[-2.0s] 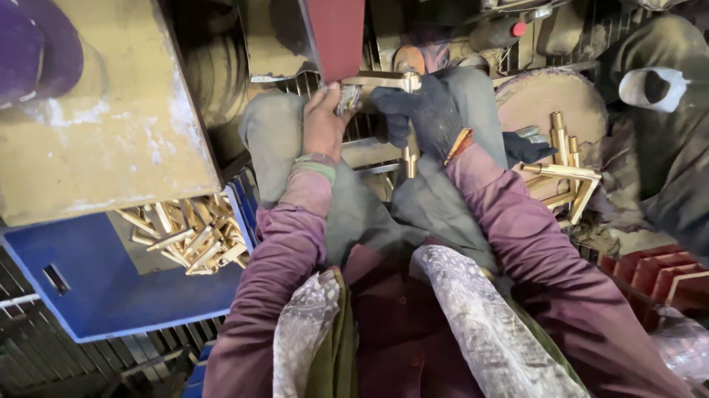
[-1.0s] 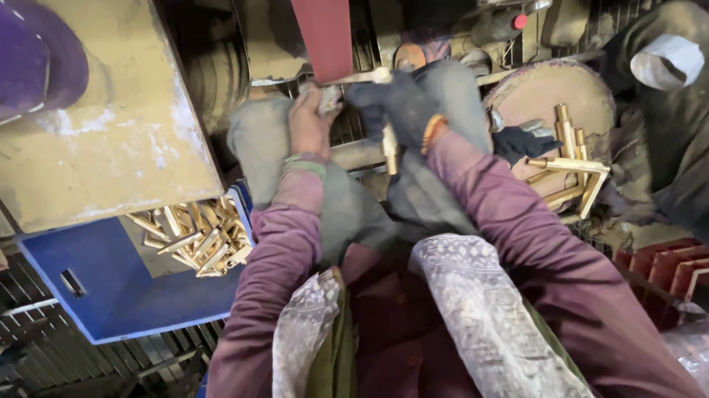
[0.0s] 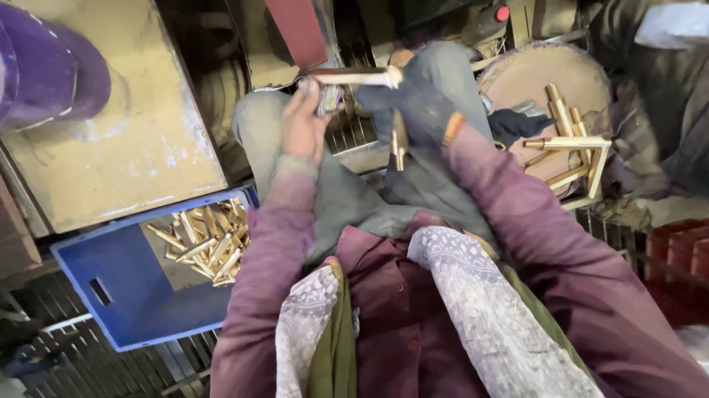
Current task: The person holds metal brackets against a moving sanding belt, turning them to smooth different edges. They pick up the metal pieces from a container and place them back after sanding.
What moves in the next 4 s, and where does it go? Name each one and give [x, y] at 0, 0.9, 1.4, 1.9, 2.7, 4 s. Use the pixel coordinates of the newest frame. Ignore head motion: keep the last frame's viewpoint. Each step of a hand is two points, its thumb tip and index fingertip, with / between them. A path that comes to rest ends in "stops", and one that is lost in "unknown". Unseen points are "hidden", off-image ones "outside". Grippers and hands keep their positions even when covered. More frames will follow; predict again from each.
L-shaped brass bracket: [369, 77] [382, 153] [368, 168] [349, 111] [329, 98] [337, 98]
small wadded patterned rag: [329, 99] [319, 172] [310, 147] [325, 107] [305, 120] [306, 110]
left hand: [311, 88]/[323, 79] [318, 173]/[329, 155] [303, 146]/[321, 135] [316, 92]/[330, 87] [305, 105]/[320, 112] [300, 87]/[308, 82]
right hand: [368, 100]/[374, 103] [395, 137]/[388, 120] [404, 171]/[391, 146] [375, 101]/[383, 95] [360, 101]/[368, 88] [376, 101]/[380, 96]

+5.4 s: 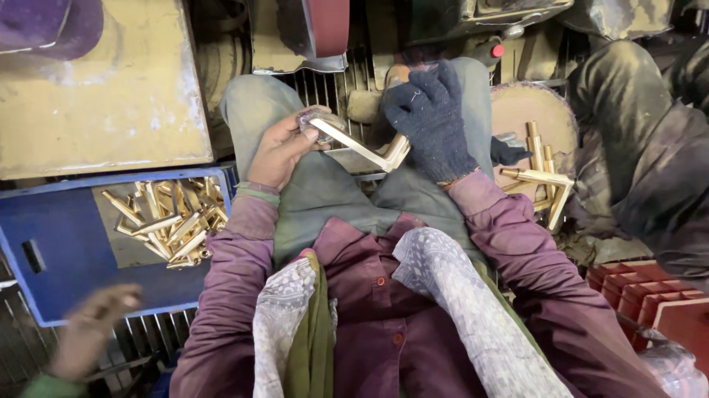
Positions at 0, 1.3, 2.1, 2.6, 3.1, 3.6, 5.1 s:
L-shaped brass bracket: [366, 153] [376, 127] [389, 102] [383, 67] [379, 116] [383, 159] [169, 248]
small wadded patterned rag: [314, 125] [321, 136] [337, 118] [347, 89] [344, 111] [346, 135] hidden
left hand: [313, 132]/[326, 112] [316, 130]/[333, 122] [335, 121]/[346, 106] [335, 77]/[347, 73] [337, 100]/[350, 93] [345, 134]/[358, 119] [146, 265]/[137, 273]
right hand: [401, 123]/[390, 110] [382, 141]/[385, 125] [395, 122]/[397, 98] [383, 77]/[387, 71] [382, 152]/[381, 128] [380, 202]/[382, 163] [338, 200]/[339, 173]

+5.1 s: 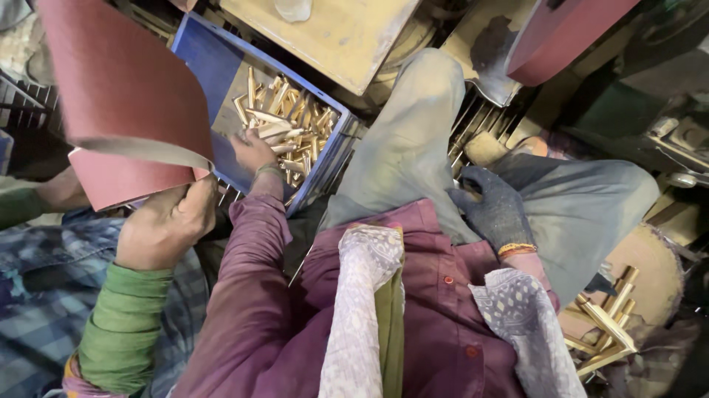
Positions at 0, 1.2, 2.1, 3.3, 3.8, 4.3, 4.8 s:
L-shaped brass bracket: [613, 329] [613, 329] [618, 325] [647, 325] [528, 195] [533, 134] [528, 112]
small wadded patterned rag: hidden [466, 137] [495, 165] [495, 166] [514, 148] [521, 117] [512, 95]
left hand: [249, 128]/[236, 129] [475, 138]/[466, 128] [505, 160]/[501, 164] [500, 158]/[502, 167] [510, 131]/[533, 138] [525, 125]/[527, 112] [526, 94]/[518, 91]
right hand: [451, 191]/[465, 171] [534, 209]/[557, 187] [623, 338]/[636, 348] [637, 306]/[650, 304] [558, 236]/[589, 212] [555, 158]/[553, 139] [533, 141]/[540, 132]

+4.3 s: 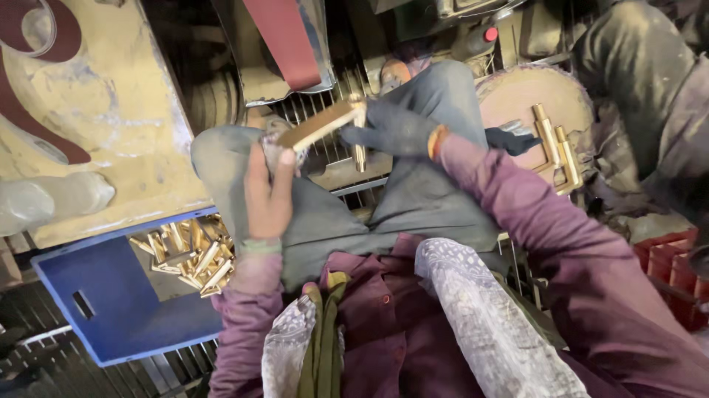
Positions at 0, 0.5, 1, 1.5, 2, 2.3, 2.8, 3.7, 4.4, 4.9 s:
L-shaped brass bracket: [330, 119] [311, 94] [301, 93] [304, 90] [309, 95] [311, 104] [362, 138] [363, 152] stops
small wadded patterned rag: [281, 148] [268, 129] [259, 129] [265, 122] [277, 120] [277, 121] [286, 145] [288, 161] stops
left hand: [288, 153]/[284, 137] [274, 122]/[272, 119] [260, 117]/[263, 118] [250, 108]/[263, 109] [260, 105]/[275, 107] [262, 107]/[271, 106] [272, 127]/[286, 124] [271, 152]/[288, 134] [279, 149]/[291, 140] [276, 152]/[289, 144]
right hand: [347, 137]/[335, 121] [329, 130]/[332, 115] [322, 126]/[329, 122] [320, 121]/[332, 116] [321, 123]/[333, 103] [313, 133]/[316, 104] [366, 172]/[369, 132] [361, 176]/[364, 159] stops

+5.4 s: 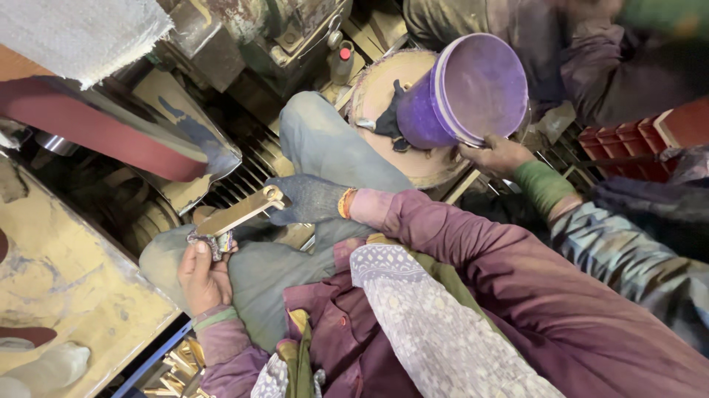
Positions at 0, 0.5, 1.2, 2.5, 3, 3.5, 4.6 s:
L-shaped brass bracket: [247, 208] [248, 211] [250, 208] [242, 193] [218, 180] [217, 184] [222, 220]
small wadded patterned rag: [214, 241] [216, 244] [221, 240] [211, 237] [194, 222] [192, 223] [203, 258]
left hand: [199, 244]/[208, 230] [201, 245]/[209, 229] [206, 240]/[212, 229] [225, 245]/[209, 220] [182, 222]/[193, 212] [177, 222]/[189, 212] [172, 229]/[187, 221]
right hand: [272, 221]/[271, 204] [274, 223]/[273, 205] [280, 218]/[282, 203] [260, 192]/[243, 181] [242, 190]/[238, 177] [229, 196]/[243, 189] [239, 236]/[252, 235]

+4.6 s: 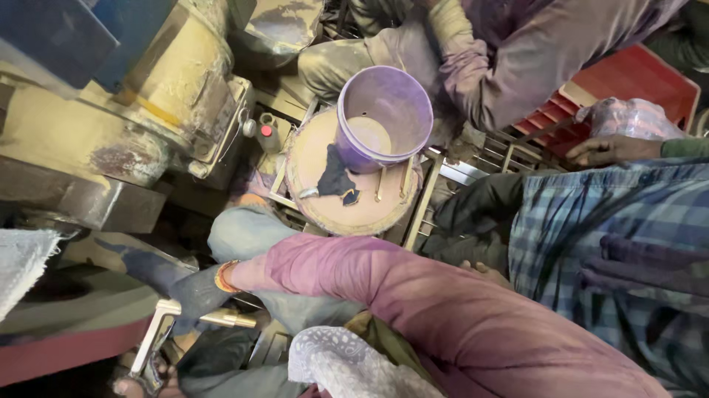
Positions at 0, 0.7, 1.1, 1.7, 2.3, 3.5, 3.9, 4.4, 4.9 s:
L-shaped brass bracket: [158, 327] [149, 316] [145, 329] [172, 342] [185, 296] [127, 254] [110, 275] [126, 240] [113, 269]
small wadded patterned rag: [152, 374] [146, 356] [135, 370] outside [129, 362] [123, 296] [114, 317] [126, 276] [118, 308]
left hand: [106, 359]/[122, 343] [117, 365]/[130, 351] [110, 384]/[112, 364] outside/[95, 369] [150, 365]/[122, 343] [116, 299]/[118, 284] [106, 323]/[108, 311] [117, 280]/[121, 267] [107, 315]/[108, 305]
right hand: [180, 336]/[195, 328] [167, 327]/[179, 318] [177, 351]/[147, 334] [212, 340]/[178, 326] [206, 281]/[181, 263] [128, 264]/[140, 259] [110, 282]/[123, 278] [125, 249]/[140, 244] [113, 275]/[122, 270]

